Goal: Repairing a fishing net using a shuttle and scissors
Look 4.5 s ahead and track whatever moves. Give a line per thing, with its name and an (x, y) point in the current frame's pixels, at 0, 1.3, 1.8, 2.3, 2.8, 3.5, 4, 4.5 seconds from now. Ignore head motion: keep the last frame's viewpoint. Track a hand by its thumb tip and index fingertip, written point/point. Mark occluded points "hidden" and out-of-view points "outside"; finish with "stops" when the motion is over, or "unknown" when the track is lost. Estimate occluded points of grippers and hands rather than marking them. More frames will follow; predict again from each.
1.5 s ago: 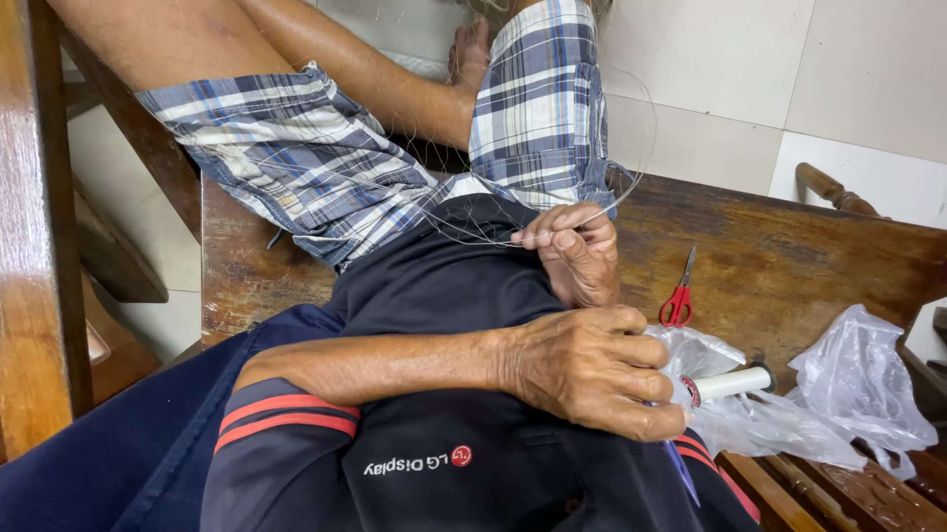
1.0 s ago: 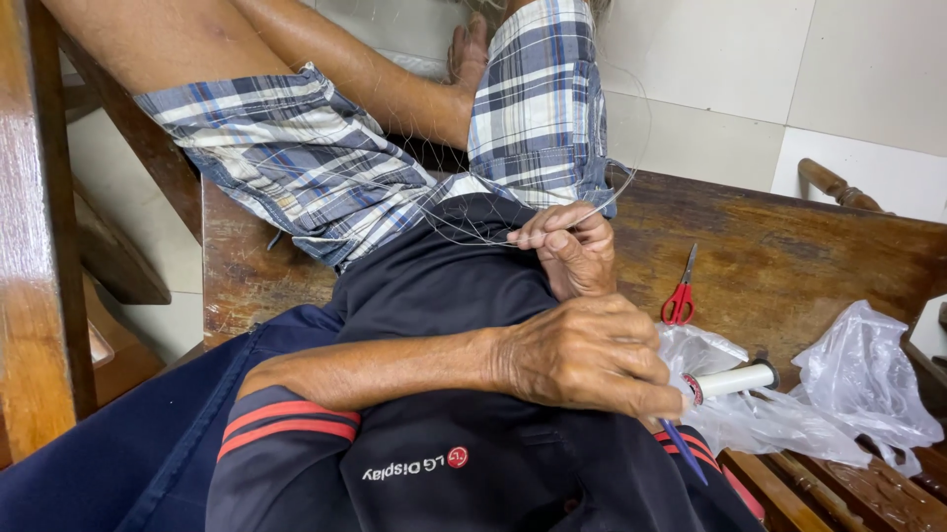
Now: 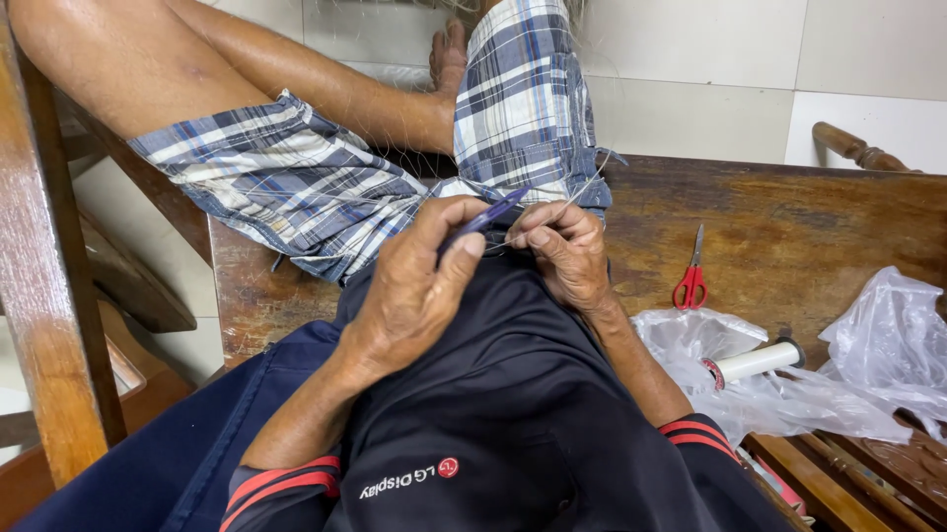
purple netting shuttle: (485, 219) (511, 204) (507, 203) (506, 211) (512, 214) (513, 225) (542, 247) (616, 238)
left hand: (476, 235)/(487, 203) (487, 214)/(490, 209) (482, 213)/(486, 208) (483, 218)/(489, 213) (489, 223)/(499, 212) (493, 231)/(509, 213) (528, 262)/(566, 237) (599, 247)/(630, 230)
right hand: (529, 229)/(526, 224) (533, 229)/(521, 215) (535, 229)/(523, 220) (547, 213)/(529, 219) (542, 214)/(535, 214) (549, 214)/(542, 224) (555, 237)/(548, 219) (552, 235)/(544, 216)

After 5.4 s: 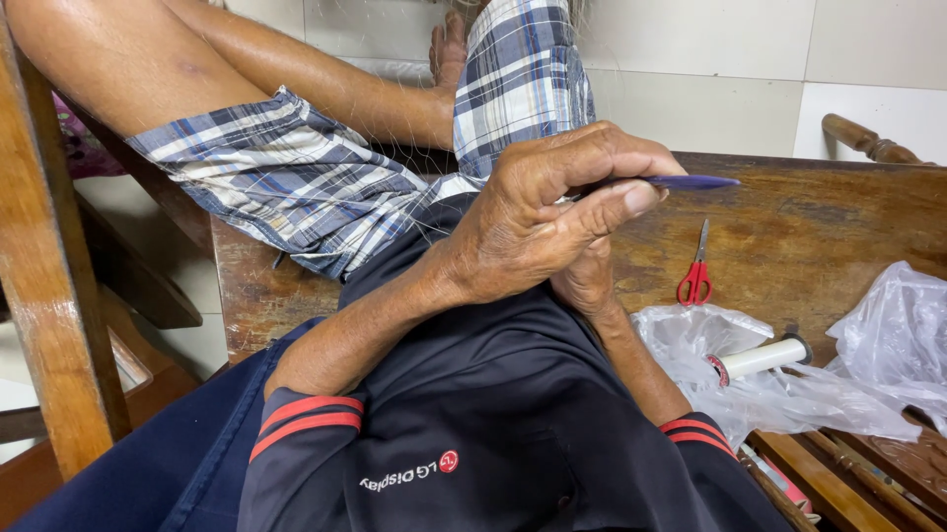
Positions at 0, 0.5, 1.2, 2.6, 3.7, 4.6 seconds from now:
purple netting shuttle: (673, 182) (710, 173) (815, 218) (708, 188) (728, 175) (679, 171)
left hand: (649, 197)/(677, 174) (672, 188)/(703, 165) (761, 222)/(783, 229) (670, 204)/(690, 204) (688, 194)/(714, 191) (651, 182)/(678, 168)
right hand: (550, 219)/(535, 205) (585, 236)/(565, 201) (583, 244)/(564, 212) (594, 314)/(579, 287) (584, 327)/(570, 304) (538, 238)/(530, 223)

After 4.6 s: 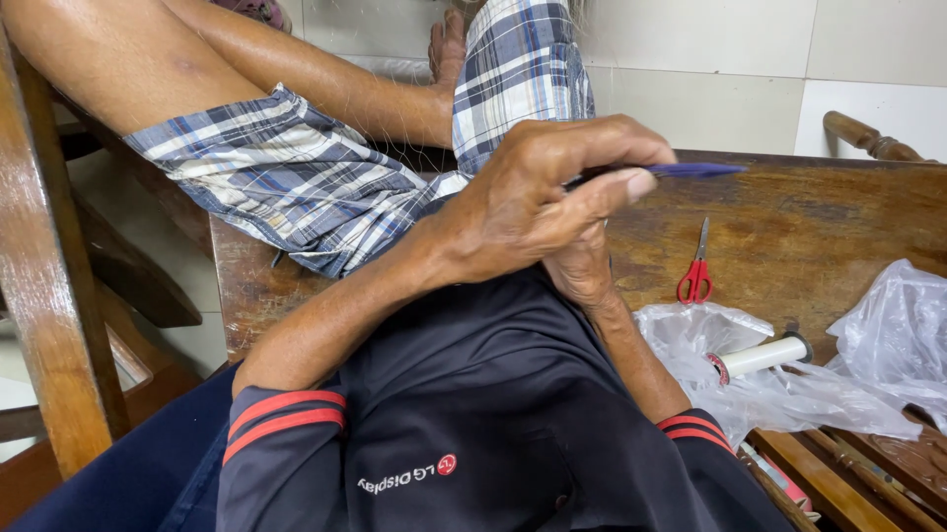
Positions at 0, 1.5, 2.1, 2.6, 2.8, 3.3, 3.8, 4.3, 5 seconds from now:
purple netting shuttle: (673, 170) (498, 233) (503, 244) (513, 255) (499, 239) (495, 235) (498, 244) (504, 252) (545, 289)
clear nylon fishing net: (426, 189) (480, 260) (480, 265) (485, 271) (476, 265) (475, 259) (477, 263) (480, 267) (449, 203)
left hand: (644, 181)/(672, 166) (459, 217)/(471, 217) (472, 231)/(484, 221) (479, 245)/(498, 234) (466, 223)/(478, 218) (461, 220)/(468, 218) (471, 227)/(472, 226) (476, 238)/(490, 229) (530, 280)/(544, 259)
right hand: (535, 237)/(527, 222) (520, 256)/(518, 256) (522, 260)/(522, 264) (524, 263)/(523, 269) (520, 259)/(526, 266) (524, 255)/(522, 261) stops

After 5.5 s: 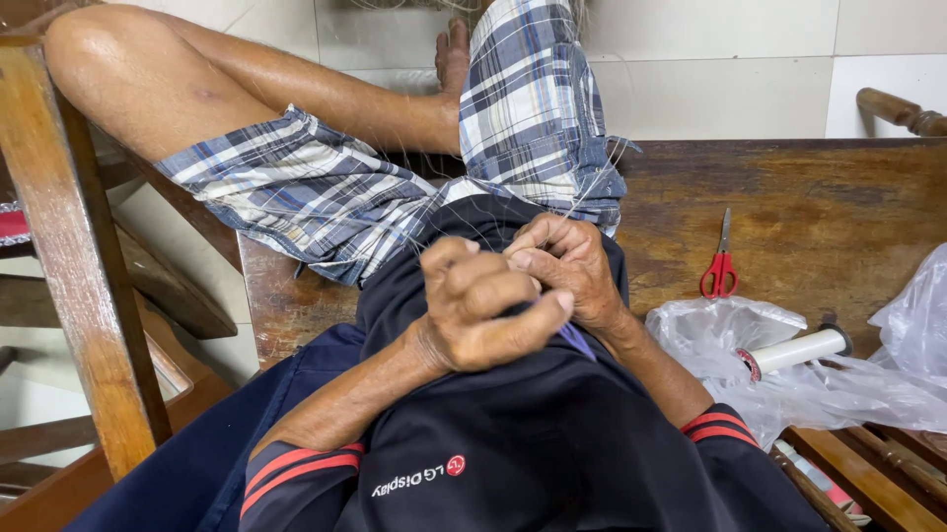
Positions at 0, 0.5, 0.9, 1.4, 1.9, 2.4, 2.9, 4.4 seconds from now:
purple netting shuttle: (573, 337) (618, 443) (636, 462) (492, 242) (511, 237) (508, 222) (486, 203) (508, 242)
clear nylon fishing net: (459, 219) (459, 238) (459, 239) (443, 194) (433, 190) (424, 181) (410, 179) (417, 178)
left hand: (549, 318)/(563, 308) (614, 404)/(625, 405) (630, 425)/(642, 423) (486, 257)/(500, 251) (503, 241)/(507, 255) (499, 234)/(506, 252) (485, 221)/(496, 215) (500, 248)/(502, 228)
right hand: (514, 253)/(518, 262) (511, 252)/(511, 257) (512, 251)/(510, 252) (516, 257)/(516, 259) (515, 258)/(517, 256) (516, 253)/(518, 255) (522, 250)/(522, 250) (534, 247)/(541, 247)

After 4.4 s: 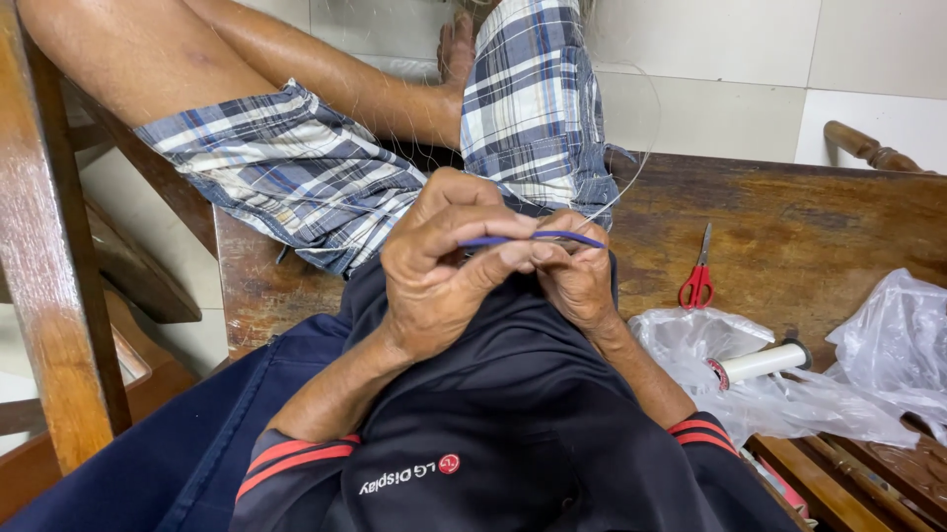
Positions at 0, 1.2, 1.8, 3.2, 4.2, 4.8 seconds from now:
purple netting shuttle: (530, 238) (522, 258) (504, 257) (567, 280) (569, 274) (580, 267)
clear nylon fishing net: (422, 168) (439, 192) (429, 181) (458, 217) (459, 215) (443, 190)
left hand: (522, 244)/(524, 223) (506, 228)/(527, 226) (486, 226)/(486, 223) (501, 286)/(511, 285) (502, 281)/(532, 279) (541, 262)/(560, 255)
right hand: (535, 247)/(542, 248) (522, 245)/(528, 244) (521, 244)/(521, 242) stops

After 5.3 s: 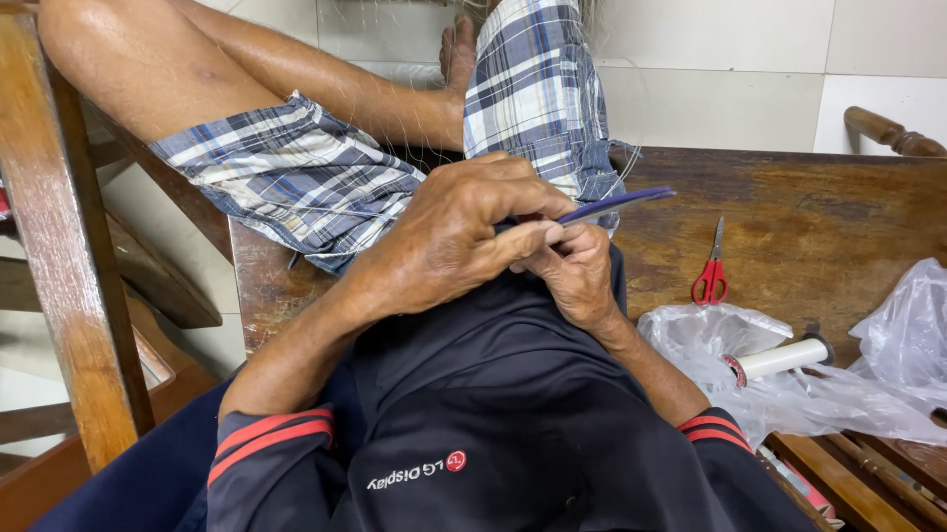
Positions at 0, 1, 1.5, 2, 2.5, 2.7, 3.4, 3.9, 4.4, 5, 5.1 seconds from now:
purple netting shuttle: (604, 207) (599, 185) (575, 219) (573, 231) (536, 237) (529, 230) (537, 252) (607, 226) (561, 221) (568, 237) (559, 233)
clear nylon fishing net: (417, 163) (415, 162) (421, 159) (436, 174) (444, 193) (447, 200) (450, 190) (429, 173) (436, 172) (442, 178) (442, 178)
left hand: (556, 231)/(575, 220) (550, 222)/(553, 214) (527, 229)/(515, 218) (521, 244)/(537, 230) (460, 264)/(467, 257) (436, 267)/(449, 272) (490, 259)/(461, 258) (505, 244)/(510, 245) (459, 250)/(466, 248) (461, 259)/(471, 256) (455, 257)/(463, 259)
right hand: (520, 244)/(519, 262) (518, 250)/(521, 259) (523, 245)/(518, 245) (523, 243)/(533, 243) (529, 236)/(524, 238) (528, 237)/(528, 239) (531, 248)/(528, 240) (546, 244)/(529, 239) (522, 234)/(516, 237) (536, 241)/(532, 237) (538, 240)/(537, 240)

